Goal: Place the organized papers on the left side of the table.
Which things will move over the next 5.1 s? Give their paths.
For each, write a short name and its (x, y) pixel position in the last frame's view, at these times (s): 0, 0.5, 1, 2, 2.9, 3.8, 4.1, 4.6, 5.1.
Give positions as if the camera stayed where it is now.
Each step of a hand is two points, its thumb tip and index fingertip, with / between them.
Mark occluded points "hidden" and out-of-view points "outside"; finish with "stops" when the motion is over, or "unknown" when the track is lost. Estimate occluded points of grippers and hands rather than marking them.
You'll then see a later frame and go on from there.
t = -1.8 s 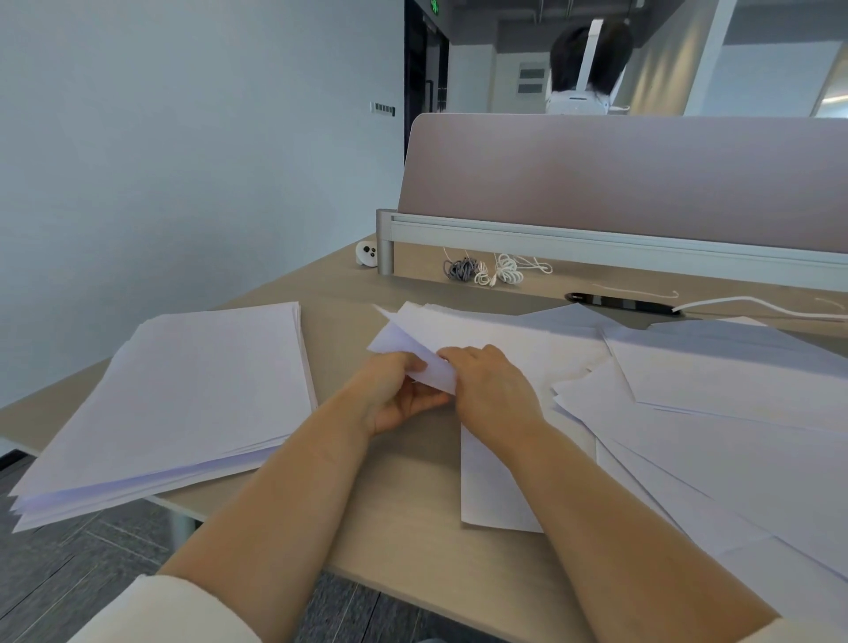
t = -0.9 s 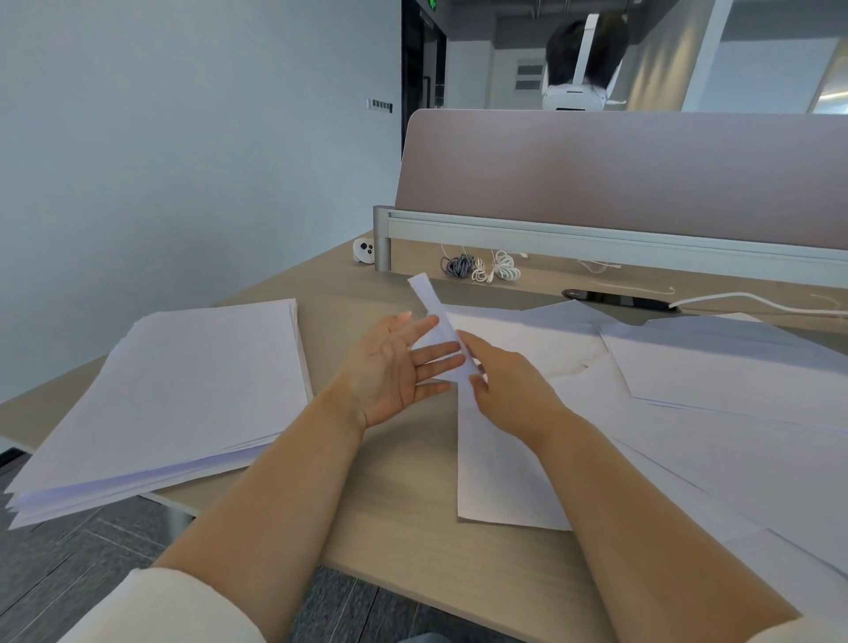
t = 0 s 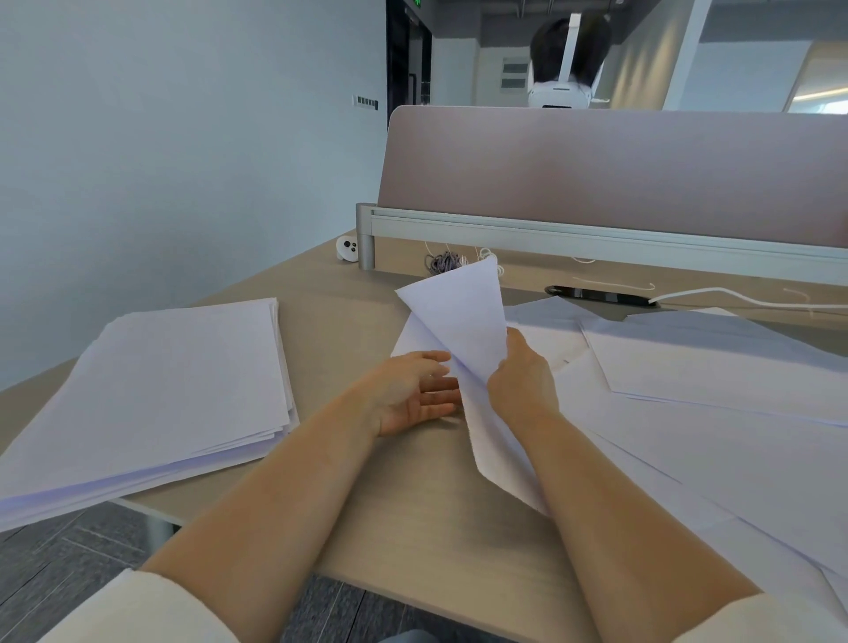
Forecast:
stack of white paper sheets: (466, 312) (447, 293) (442, 351) (504, 261) (435, 333) (452, 327) (457, 350) (453, 358) (450, 363)
white paper sheet: (493, 431) (440, 400) (429, 419) hidden hidden hidden hidden hidden hidden
left hand: (449, 372)/(457, 362) (394, 340)/(404, 355) (377, 341)/(374, 349) (445, 373)/(418, 394) (424, 379)/(398, 379) (408, 374)/(392, 360) (401, 383)/(384, 369) (364, 339)/(381, 361) (385, 311)/(397, 350)
right hand: (504, 364)/(501, 329) (498, 336)/(473, 292) (473, 396)/(445, 402) (556, 309)/(564, 269) (449, 359)/(422, 349) (445, 369)/(424, 353) (451, 389)/(421, 371) (400, 435)/(431, 389) (401, 427)/(420, 383)

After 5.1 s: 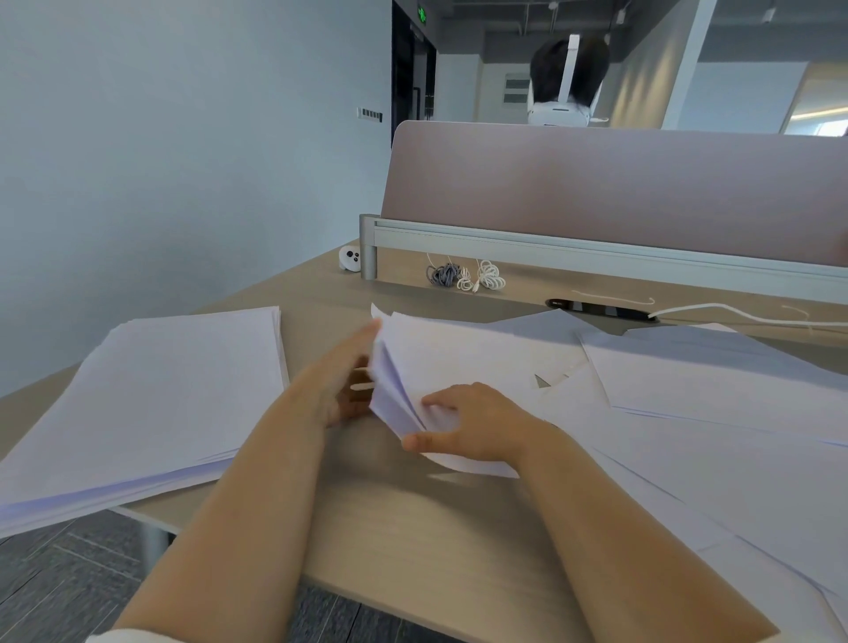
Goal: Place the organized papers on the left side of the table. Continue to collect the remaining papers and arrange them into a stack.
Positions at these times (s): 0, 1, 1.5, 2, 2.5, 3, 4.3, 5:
stack of white paper sheets: (450, 375) (451, 380) (449, 394) (445, 389) (446, 378) (447, 385) (739, 386) (741, 381)
left hand: (388, 322)/(398, 361) (382, 332)/(380, 341) (376, 354)/(375, 368) (365, 345)/(373, 359) (378, 331)/(386, 351) (381, 339)/(386, 341) (610, 338)/(594, 360) (629, 348)/(609, 353)
right hand: (401, 439)/(421, 395) (515, 346)/(515, 354) (523, 376)/(516, 363) (523, 380)/(508, 370) (518, 341)/(516, 344) (524, 364)/(510, 365) (742, 397)/(734, 380) (757, 406)/(743, 386)

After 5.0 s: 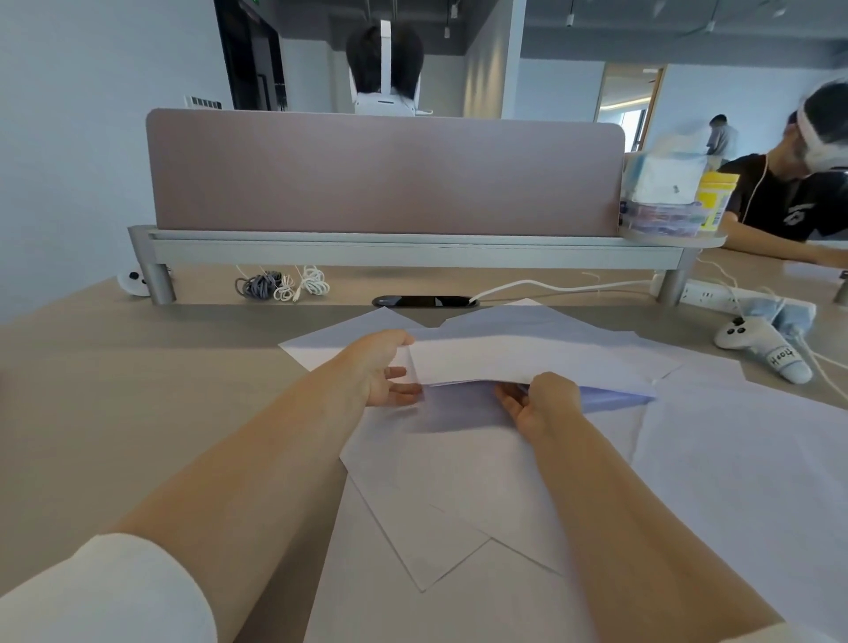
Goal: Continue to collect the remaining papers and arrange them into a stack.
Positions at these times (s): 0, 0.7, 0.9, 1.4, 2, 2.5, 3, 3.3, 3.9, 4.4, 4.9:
stack of white paper sheets: (517, 362) (454, 335) (456, 344) (446, 416) (477, 445) (478, 427) (454, 414) (452, 419) (447, 397) (478, 295) (517, 397)
left hand: (417, 348)/(405, 355) (398, 362)/(410, 349) (360, 379)/(374, 370) (304, 426)/(322, 414) (343, 394)/(345, 369) (353, 395)/(356, 391) (313, 367)/(332, 396) (320, 372)/(327, 399) (351, 369)/(358, 366) (394, 438)/(354, 416) (394, 442)/(354, 407)
right hand: (530, 384)/(523, 365) (559, 347)/(568, 365) (533, 364)/(526, 406) (667, 368)/(614, 385) (588, 456)/(585, 446) (435, 521)/(456, 441) (487, 465)/(466, 456) (471, 456)/(468, 462) (514, 465)/(492, 432) (550, 398)/(528, 397) (564, 421)/(563, 399)

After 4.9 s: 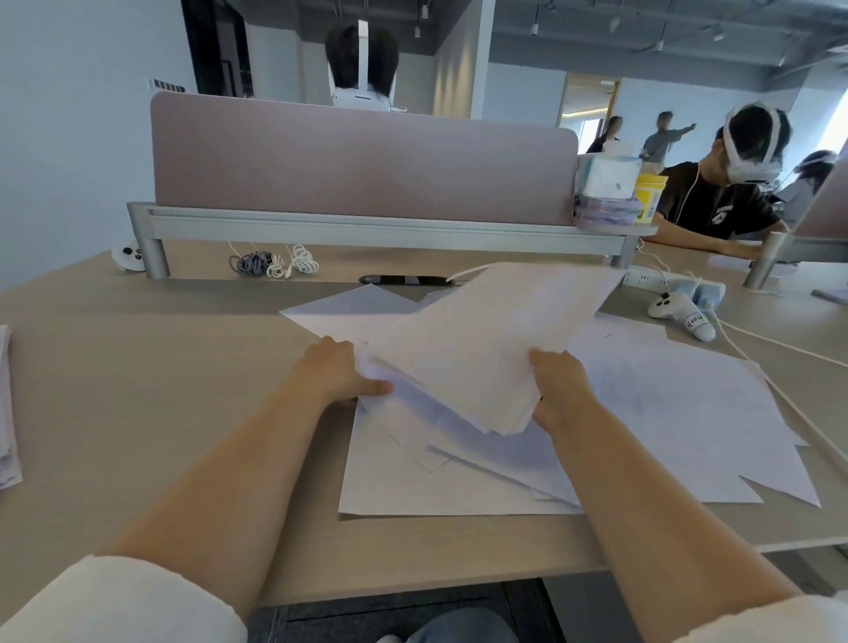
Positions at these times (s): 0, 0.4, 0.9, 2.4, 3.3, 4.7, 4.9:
stack of white paper sheets: (490, 342) (485, 356) (538, 398) (533, 409) (531, 381) (501, 373) (503, 361)
left hand: (391, 381)/(353, 358) (382, 339)/(379, 318) (477, 361)/(457, 370) (478, 399)/(439, 375) (466, 340)/(432, 346) (435, 373)/(432, 341) (431, 372)/(424, 335)
right hand: (527, 357)/(526, 344) (555, 373)/(548, 357) (637, 407)/(634, 407) (630, 384)/(639, 399) (614, 383)/(598, 370) (585, 358)/(559, 362) (578, 371)/(564, 368)

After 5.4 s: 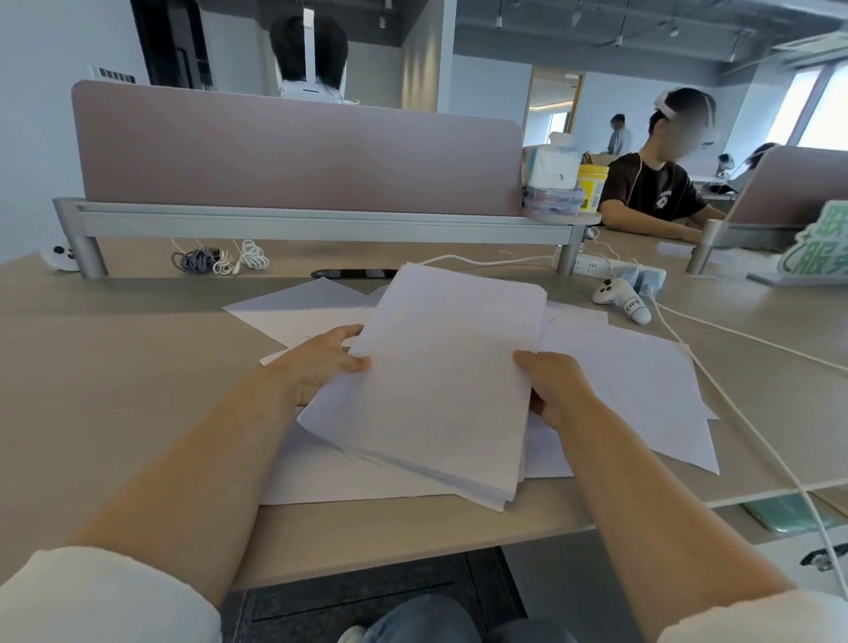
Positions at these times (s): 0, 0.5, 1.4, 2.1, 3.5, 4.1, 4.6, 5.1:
stack of white paper sheets: (440, 378) (434, 396) (388, 349) (386, 359) (410, 260) (412, 325) (523, 350) (514, 366)
left hand: (370, 365)/(367, 335) (353, 372)/(355, 356) (257, 344)/(271, 339) (318, 323)/(321, 334) (412, 208)/(375, 175) (335, 245)/(354, 270) (451, 333)/(456, 333) (450, 334)/(437, 346)
right hand: (514, 358)/(508, 365) (505, 373)/(499, 373) (446, 363)/(441, 338) (435, 383)/(425, 358) (418, 315)/(380, 330) (479, 329)/(469, 324) (581, 336)/(577, 333) (579, 351)/(587, 348)

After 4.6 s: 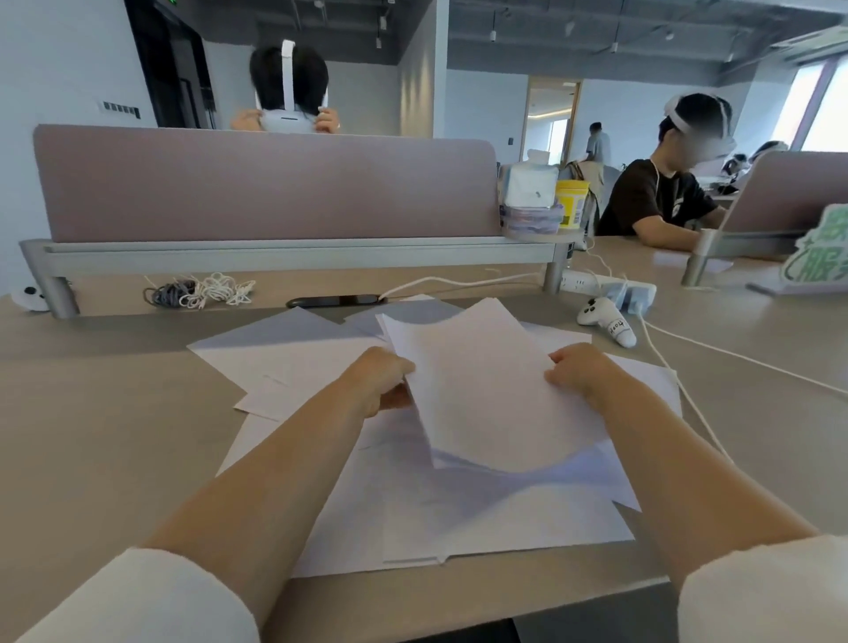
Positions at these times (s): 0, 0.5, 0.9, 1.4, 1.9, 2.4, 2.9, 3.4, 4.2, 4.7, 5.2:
stack of white paper sheets: (490, 387) (481, 404) (467, 392) (492, 429) (478, 440) (484, 442) (481, 440) (484, 441) (487, 426) (500, 365) (516, 352)
left hand: (410, 372)/(417, 371) (412, 372)/(401, 384) (402, 378)/(403, 377) (407, 413)/(408, 410) (380, 415)/(379, 415) (422, 417)/(402, 399) (444, 453)/(411, 403) (443, 457)/(400, 406) (429, 417)/(398, 392) (388, 409)/(390, 396) (451, 414)/(462, 441)
right hand: (552, 370)/(550, 364) (551, 386)/(558, 383) (536, 372)/(540, 384) (559, 393)/(566, 376) (541, 402)/(551, 387) (561, 408)/(560, 402) (544, 399)/(546, 399) (558, 406)/(558, 416) (562, 450)/(569, 442) (615, 331)/(608, 325) (657, 302)/(661, 287)

